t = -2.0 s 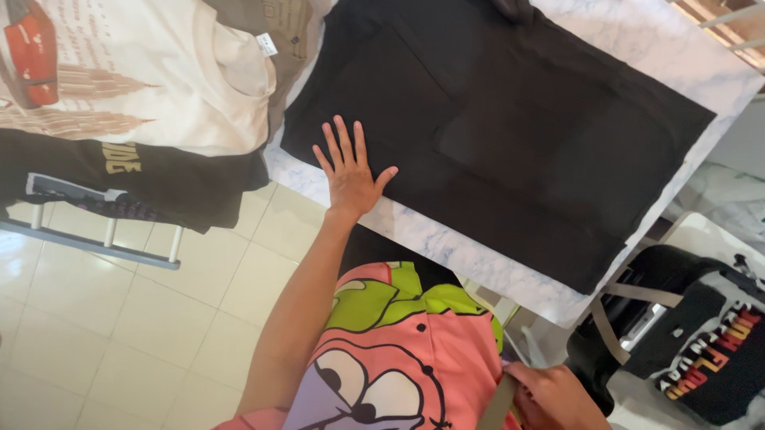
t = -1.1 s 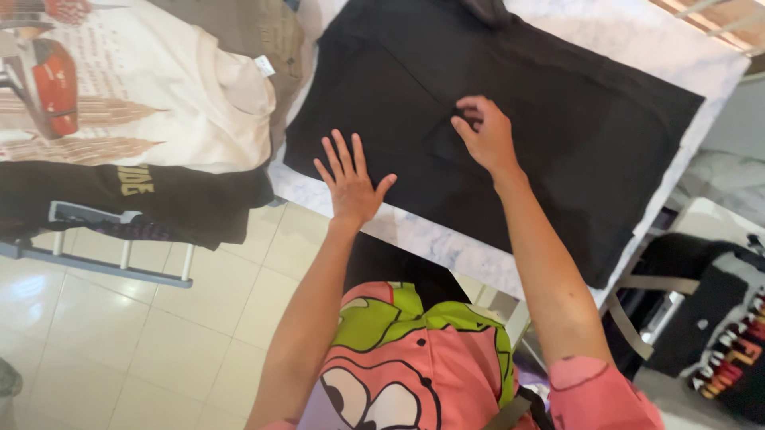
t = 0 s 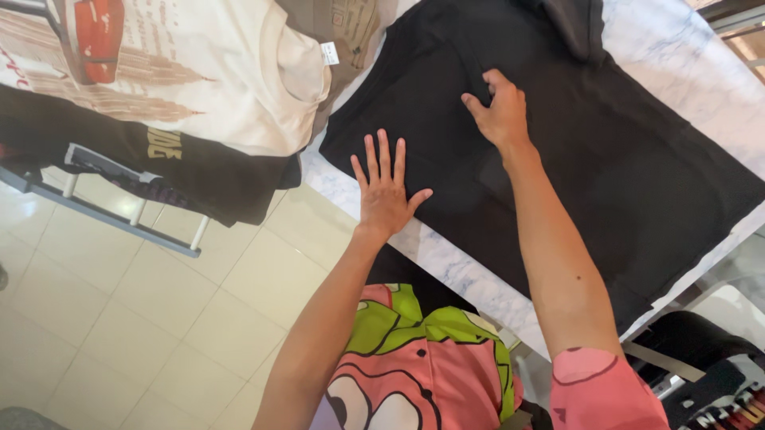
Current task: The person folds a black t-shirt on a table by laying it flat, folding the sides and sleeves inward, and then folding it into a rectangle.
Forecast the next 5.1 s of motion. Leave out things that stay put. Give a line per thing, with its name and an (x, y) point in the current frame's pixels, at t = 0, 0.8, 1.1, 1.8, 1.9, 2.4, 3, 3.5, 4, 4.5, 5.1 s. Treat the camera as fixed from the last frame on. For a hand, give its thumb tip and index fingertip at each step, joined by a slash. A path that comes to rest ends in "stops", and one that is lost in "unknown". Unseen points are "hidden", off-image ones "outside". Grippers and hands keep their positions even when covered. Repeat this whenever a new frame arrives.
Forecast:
black t-shirt: (538, 149) (539, 163) (539, 169) (543, 178) (541, 177) (538, 175) (549, 171) (559, 162) (568, 160) (559, 169) (546, 174)
left hand: (432, 189)/(397, 137) (417, 186)/(395, 146) (362, 145)/(362, 139) (377, 130)/(363, 128) (388, 114)/(371, 110) (385, 84)/(377, 78) (421, 135)/(423, 89) (428, 118)/(439, 71) (437, 119)/(445, 69) (437, 129)/(445, 80) (436, 134)/(445, 88)
right hand: (464, 95)/(485, 80) (428, 161)/(426, 146) (425, 208)/(429, 195) (464, 190)/(481, 185) (465, 183)/(481, 177) (466, 171)/(469, 176) (424, 196)/(442, 162) (506, 213)/(536, 185) (590, 230)/(627, 220) (591, 296)/(628, 298) (610, 324)/(642, 330)

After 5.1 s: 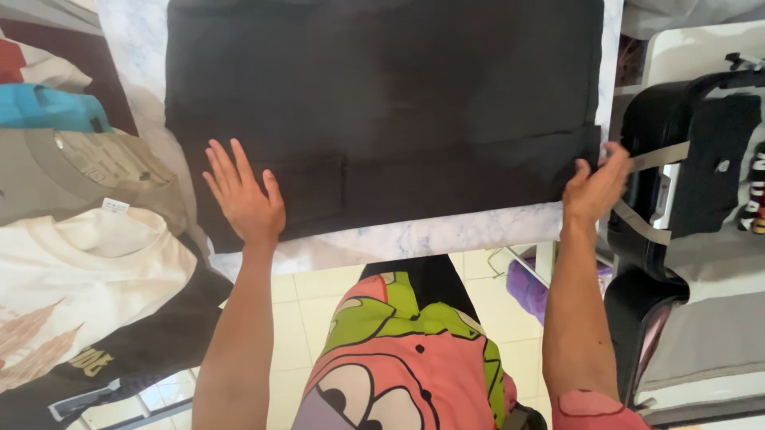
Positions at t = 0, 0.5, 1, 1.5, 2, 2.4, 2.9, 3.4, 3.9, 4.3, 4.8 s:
black t-shirt: (388, 105) (382, 104) (368, 109) (381, 108) (373, 112) (368, 114) (363, 115) (379, 114) (381, 112) (381, 113) (386, 109)
left hand: (266, 172)/(231, 140) (263, 171)/(229, 138) (315, 141)/(289, 104) (330, 129)/(306, 84) (326, 129)/(304, 84) (327, 127)/(307, 82) (325, 127)/(306, 82) (328, 130)/(307, 86) stops
right hand: (576, 161)/(605, 143) (503, 164)/(492, 151) (453, 128)/(450, 106) (582, 61)/(578, 43) (472, 60)/(469, 47) (432, 72)/(431, 56) (420, 73)/(419, 57) (537, 35)/(527, 14) (577, 13)/outside outside outside

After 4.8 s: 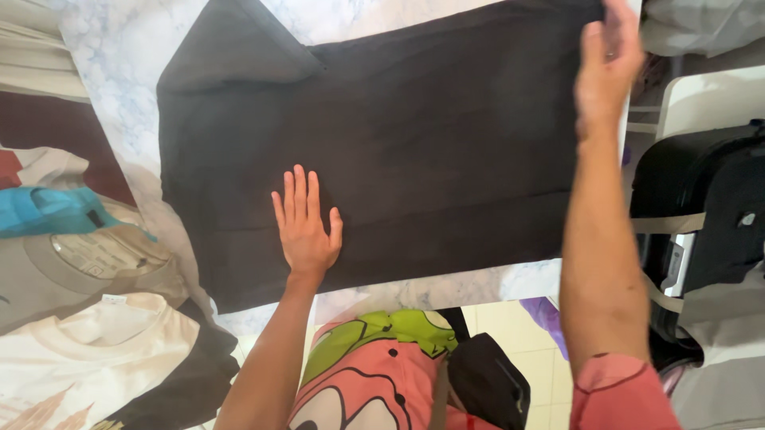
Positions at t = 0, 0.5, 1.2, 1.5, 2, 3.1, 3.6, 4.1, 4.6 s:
black t-shirt: (394, 149) (392, 147) (387, 141) (372, 140) (380, 128) (380, 128) (387, 119) (388, 120) (398, 119)
left hand: (334, 211)/(310, 174) (334, 208)/(311, 170) (336, 208)/(311, 170) (335, 210)/(310, 174) (333, 225)/(297, 198) (276, 228)/(232, 203) (215, 184)/(163, 161) (214, 176)/(160, 154) (210, 177)/(162, 153)
right hand: (588, 24)/outside (495, 116)/(513, 67) (505, 185)/(510, 147) (524, 209)/(539, 177) (490, 369)/(481, 362) (330, 248)/(317, 230) (282, 144)/(256, 107) (208, 16)/outside outside

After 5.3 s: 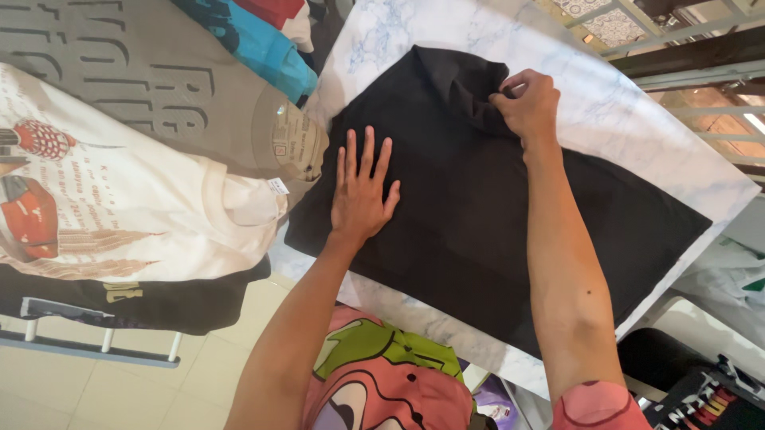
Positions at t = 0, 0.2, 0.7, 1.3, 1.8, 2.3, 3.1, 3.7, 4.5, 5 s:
black t-shirt: (480, 217) (479, 213) (479, 232) (474, 238) (477, 238) (472, 238) (463, 242) (458, 240) stops
left hand: (398, 181)/(387, 136) (396, 182)/(385, 137) (368, 165)/(375, 150) (393, 131)/(377, 146) (397, 126)/(386, 108) (414, 195)/(399, 189) (383, 182)/(376, 193) (370, 182)/(342, 192) (513, 266)/(531, 229) (543, 253)/(558, 215)
right hand: (494, 95)/(510, 89) (510, 80)/(523, 81) (401, 252)/(404, 246) (595, 254)/(609, 237) (649, 257)/(666, 245) (676, 248)/(687, 238) (630, 317)/(631, 313) (635, 337)/(632, 327) (609, 319)/(631, 311) (602, 290)/(639, 276)

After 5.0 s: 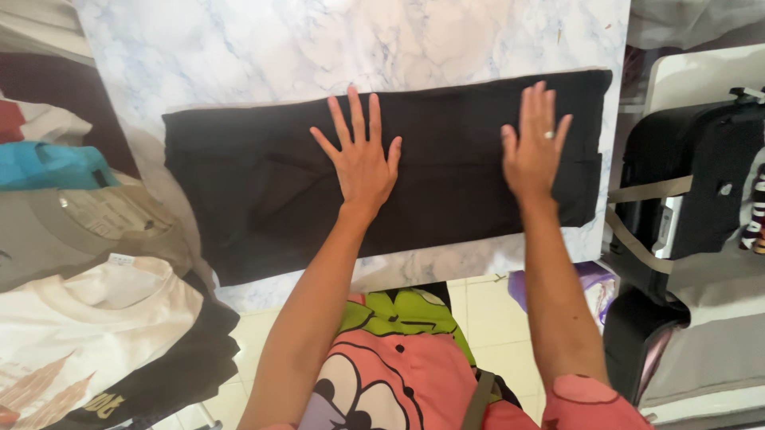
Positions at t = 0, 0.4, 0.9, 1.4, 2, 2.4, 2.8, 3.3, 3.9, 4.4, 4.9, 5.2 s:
black t-shirt: (394, 177) (397, 168) (397, 170) (401, 162) (393, 159) (378, 163) (333, 178) (320, 186) (322, 187) (337, 180) (347, 181) (362, 162)
left hand: (399, 138)/(372, 94) (447, 137)/(440, 93) (452, 132)/(435, 88) (451, 139)/(419, 99) (305, 187)/(264, 164) (258, 208)/(238, 200) (234, 242)/(228, 227) (219, 250)/(215, 239) (229, 257)/(208, 246) (232, 255)/(220, 246) (253, 173)/(210, 131) (242, 144)/(193, 98)
right hand: (498, 128)/(519, 88) (462, 123)/(472, 81) (477, 135)/(491, 91) (519, 125)/(541, 84) (544, 147)/(565, 111) (407, 182)/(399, 164) (259, 205)/(227, 172) (298, 225)/(287, 222) (296, 239)/(287, 237) (300, 243)/(295, 240) (320, 205)/(314, 177) (363, 176)/(361, 147)

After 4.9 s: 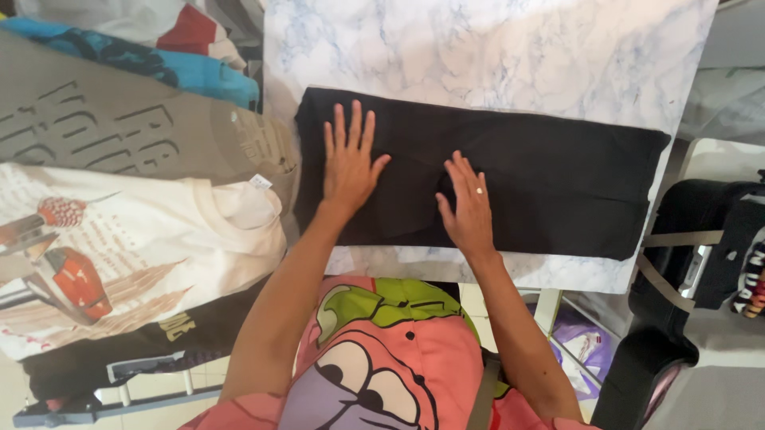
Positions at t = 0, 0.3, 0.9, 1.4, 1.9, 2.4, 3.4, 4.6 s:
black t-shirt: (476, 179) (488, 167) (493, 164) (499, 165) (496, 167) (498, 164) (498, 162) (508, 162)
left hand: (389, 157)/(372, 112) (386, 131)/(366, 83) (420, 149)/(418, 106) (382, 121)/(360, 86) (338, 78)/(326, 67) (339, 77)/(325, 70) (469, 146)/(469, 109) (500, 129)/(493, 90)
right hand: (439, 196)/(445, 170) (475, 181)/(485, 156) (473, 159)/(475, 156) (491, 157)/(497, 140) (491, 169)/(502, 143) (523, 172)/(542, 151) (510, 155)/(523, 124) (628, 145)/(658, 118)

